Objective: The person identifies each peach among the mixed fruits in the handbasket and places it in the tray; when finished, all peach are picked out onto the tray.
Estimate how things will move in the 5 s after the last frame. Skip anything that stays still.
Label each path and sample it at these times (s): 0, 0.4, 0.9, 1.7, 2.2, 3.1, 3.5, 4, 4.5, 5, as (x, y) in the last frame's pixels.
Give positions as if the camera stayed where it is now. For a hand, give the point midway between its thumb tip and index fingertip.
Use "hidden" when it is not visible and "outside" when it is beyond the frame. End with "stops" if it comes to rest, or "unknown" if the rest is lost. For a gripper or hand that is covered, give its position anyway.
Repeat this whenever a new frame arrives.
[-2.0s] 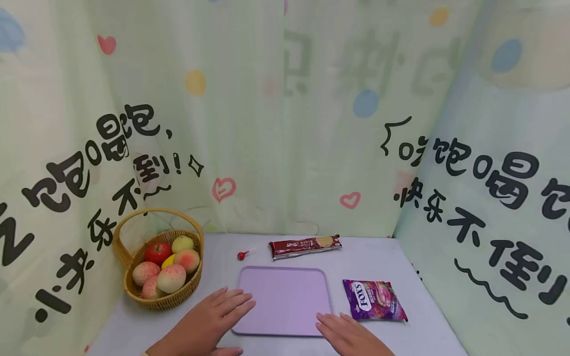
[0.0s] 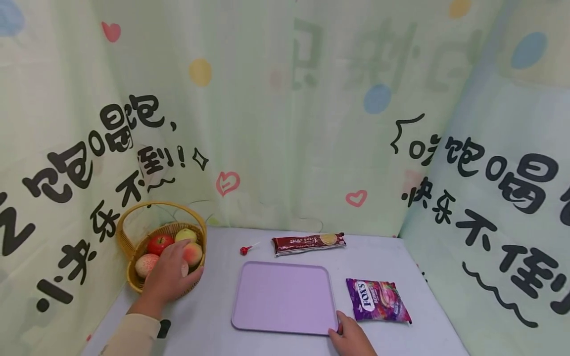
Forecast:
pink speckled peach: (183, 269) (179, 267) (179, 268) (177, 269) (179, 267) (191, 262) (201, 263) (217, 264) (230, 268) (239, 272)
left hand: (207, 253) (199, 256) (194, 260) (192, 265) (193, 263) (205, 258) (216, 257) (233, 260) (245, 263) (253, 266)

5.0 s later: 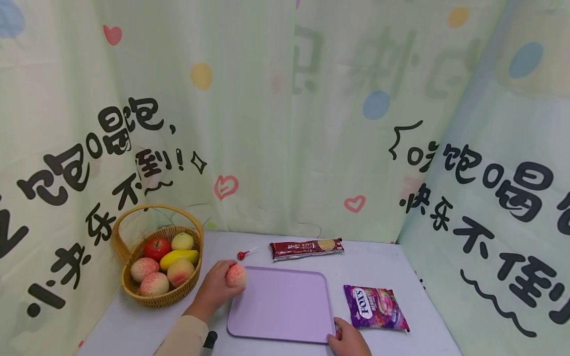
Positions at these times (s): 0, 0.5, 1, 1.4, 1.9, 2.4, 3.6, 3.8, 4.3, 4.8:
pink speckled peach: (235, 277) (245, 278) (253, 282) stops
left hand: (250, 271) (258, 274) (266, 279) (268, 277) (268, 277) (261, 278) (232, 271) (226, 266) (209, 257) (198, 257)

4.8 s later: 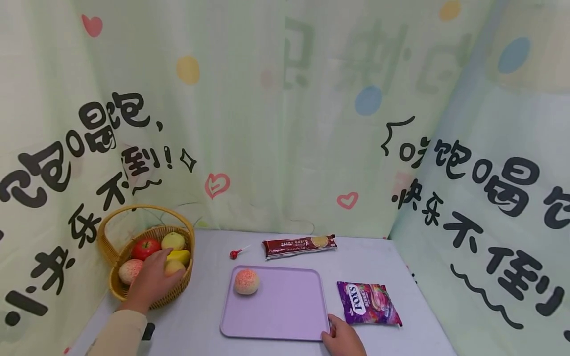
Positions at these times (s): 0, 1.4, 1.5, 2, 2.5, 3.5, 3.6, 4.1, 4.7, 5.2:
yellow-pink peach: (174, 270) (174, 270) (174, 270) (174, 270) (174, 267) (176, 262) (177, 263) (179, 263) (180, 262) (192, 263)
left hand: (189, 258) (185, 268) (186, 268) (185, 269) (186, 264) (193, 253) (194, 254) (197, 258) (197, 258) (212, 261)

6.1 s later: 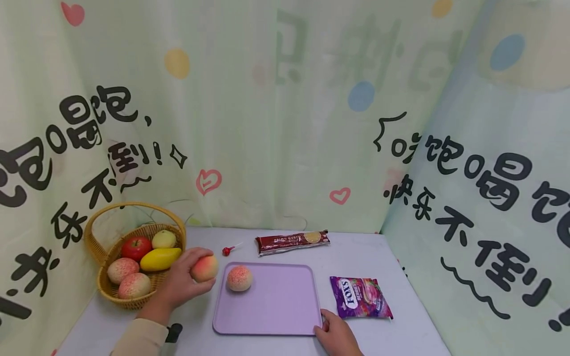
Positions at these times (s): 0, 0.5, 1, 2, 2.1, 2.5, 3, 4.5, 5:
yellow-pink peach: (204, 268) (222, 265) (238, 265) (260, 271) (261, 271) (266, 274) (274, 274) (278, 280) (277, 281)
left hand: (224, 265) (238, 264) (252, 263) (271, 269) (271, 268) (277, 272) (283, 271) (286, 277) (274, 272)

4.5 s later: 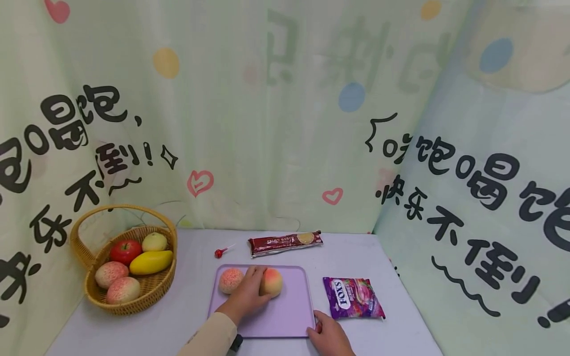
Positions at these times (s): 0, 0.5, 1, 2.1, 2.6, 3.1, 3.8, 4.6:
left hand: (279, 278) (267, 274) (257, 277) (216, 282) (197, 276) (182, 269) (164, 273) (150, 276)

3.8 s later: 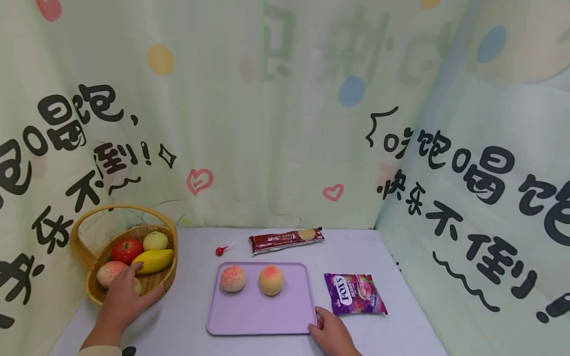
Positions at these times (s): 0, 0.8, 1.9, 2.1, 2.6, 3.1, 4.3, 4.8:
pink speckled peach: (131, 287) (128, 287) (130, 287) (132, 286) (132, 281) (133, 275) (150, 267) (158, 270)
left hand: (165, 272) (151, 275) (149, 284) (149, 283) (148, 275) (148, 270) (166, 262) (175, 265)

